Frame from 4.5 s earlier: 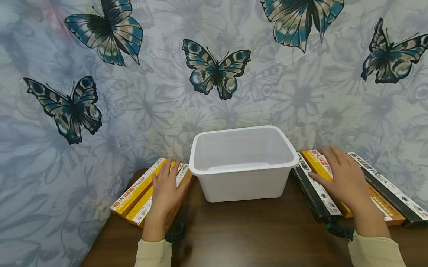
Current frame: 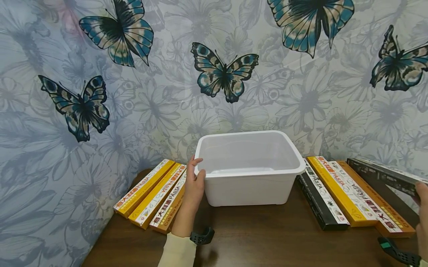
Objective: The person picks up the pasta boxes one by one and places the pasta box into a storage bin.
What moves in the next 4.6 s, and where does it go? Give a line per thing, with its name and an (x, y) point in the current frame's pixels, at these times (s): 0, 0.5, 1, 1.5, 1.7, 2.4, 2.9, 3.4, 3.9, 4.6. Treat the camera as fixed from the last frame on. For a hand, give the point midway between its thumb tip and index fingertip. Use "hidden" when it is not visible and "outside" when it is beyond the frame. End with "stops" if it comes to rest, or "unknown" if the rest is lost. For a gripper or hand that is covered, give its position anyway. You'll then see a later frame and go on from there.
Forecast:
black pasta box: hidden hidden hidden (335, 159) (326, 162) (302, 153) (282, 159) (271, 162) hidden hidden

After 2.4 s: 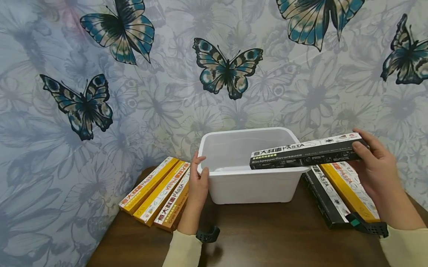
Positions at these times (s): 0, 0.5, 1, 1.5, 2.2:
black pasta box: (308, 151) (287, 158) (276, 160) hidden hidden
right hand: (356, 138) (312, 139) (293, 150) (292, 149) (308, 151)

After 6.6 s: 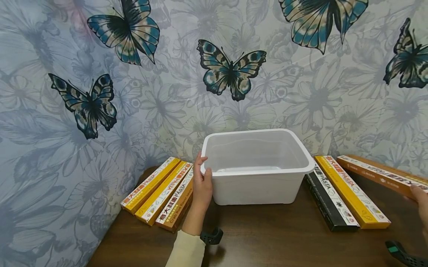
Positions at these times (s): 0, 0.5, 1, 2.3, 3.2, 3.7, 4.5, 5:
orange-brown pasta box: hidden hidden (361, 151) (297, 152) (268, 159) (248, 167) stops

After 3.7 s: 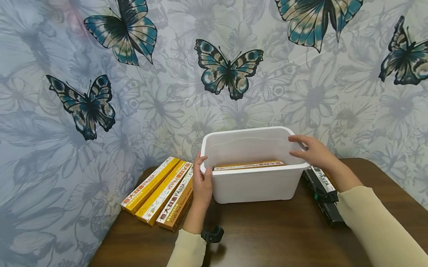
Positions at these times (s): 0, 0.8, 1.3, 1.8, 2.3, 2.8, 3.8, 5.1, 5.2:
yellow pasta box: (347, 186) (347, 186) (347, 186) (347, 186) (347, 186) (342, 185) (351, 181) (357, 172) (358, 171)
right hand: (290, 146) (301, 146) (321, 154) (342, 167) (357, 182) (360, 193) (380, 197) (398, 181) (399, 180)

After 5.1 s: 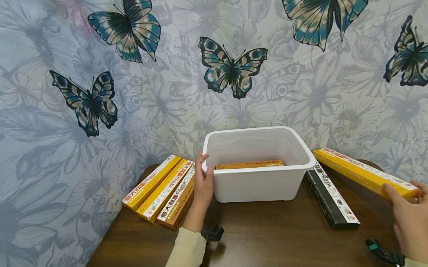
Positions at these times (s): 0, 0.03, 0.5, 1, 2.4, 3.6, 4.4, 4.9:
yellow pasta box: (364, 174) (365, 172) (367, 154) hidden (293, 148) hidden hidden hidden
right hand: (404, 183) (404, 182) (408, 171) unknown

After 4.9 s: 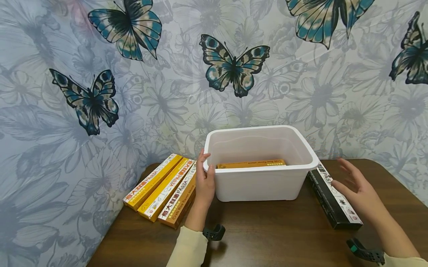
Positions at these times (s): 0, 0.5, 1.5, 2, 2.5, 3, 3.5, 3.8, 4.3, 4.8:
black pasta box: (334, 194) (334, 194) (330, 191) (334, 189) (338, 187) (338, 187) (346, 181) (346, 180) (348, 178) (352, 169)
right hand: (340, 171) (348, 184) (338, 200) (345, 197) (353, 196) (354, 197) (368, 190) (370, 189) (376, 185) (385, 179)

